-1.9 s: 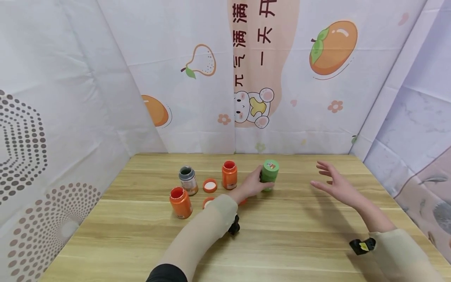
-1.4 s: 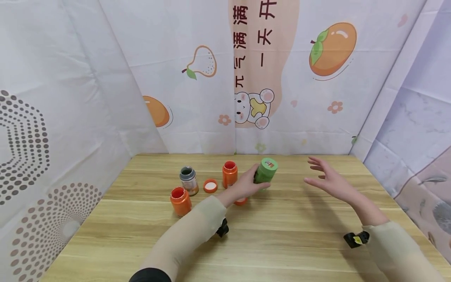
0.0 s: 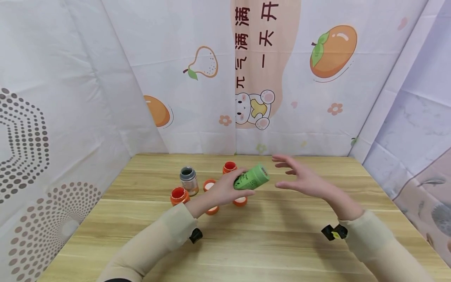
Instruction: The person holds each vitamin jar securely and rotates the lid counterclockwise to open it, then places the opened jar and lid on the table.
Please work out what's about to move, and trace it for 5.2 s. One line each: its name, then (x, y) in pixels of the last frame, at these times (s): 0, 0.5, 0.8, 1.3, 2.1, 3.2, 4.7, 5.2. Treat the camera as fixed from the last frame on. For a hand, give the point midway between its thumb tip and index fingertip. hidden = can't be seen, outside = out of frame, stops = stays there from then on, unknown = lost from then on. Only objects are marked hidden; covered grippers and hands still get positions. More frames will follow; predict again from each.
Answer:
green vitamin jar: (249, 180) (249, 183) (248, 183) (249, 186) stops
green jar lid: (262, 174) (265, 180) (265, 180) (266, 183) (265, 188) (263, 183) stops
left hand: (253, 183) (252, 186) (252, 185) (253, 188) (253, 193) (248, 188) stops
right hand: (273, 171) (268, 174) (266, 178) (262, 185) (261, 191) (261, 177) (259, 184) (259, 183)

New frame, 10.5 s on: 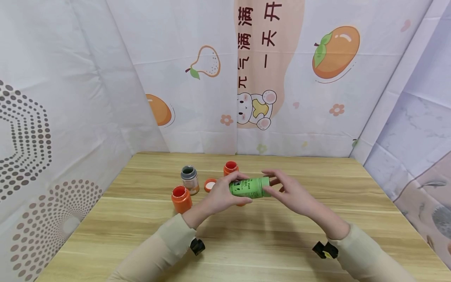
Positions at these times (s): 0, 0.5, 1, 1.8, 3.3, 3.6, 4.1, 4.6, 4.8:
green vitamin jar: (248, 187) (248, 187) (248, 187) (249, 186) (257, 180) (259, 180) (262, 178) stops
green jar lid: (266, 186) (267, 186) (268, 186) (274, 182) (290, 177) (292, 177) (295, 177) (296, 180) (296, 182)
right hand: (261, 182) (261, 186) (262, 186) (268, 183) (285, 179) (288, 179) (292, 178) (295, 182) (295, 184)

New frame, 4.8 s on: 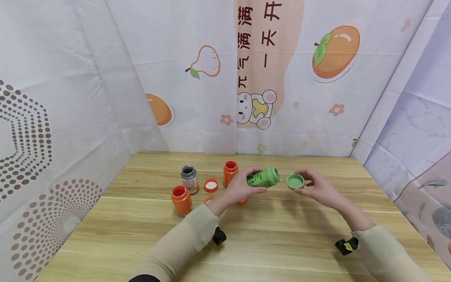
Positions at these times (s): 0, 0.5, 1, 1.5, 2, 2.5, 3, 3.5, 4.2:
green vitamin jar: (264, 178) (265, 179) (267, 180) (269, 182) (271, 186) stops
green jar lid: (295, 182) (295, 186) (294, 189) (293, 193) (292, 196) stops
left hand: (265, 181) (266, 182) (266, 183) (270, 185) (272, 187) (273, 189) (273, 188) stops
right hand: (294, 184) (295, 188) (294, 191) (292, 195) (292, 197) (293, 199) (293, 200) (293, 199) (294, 191)

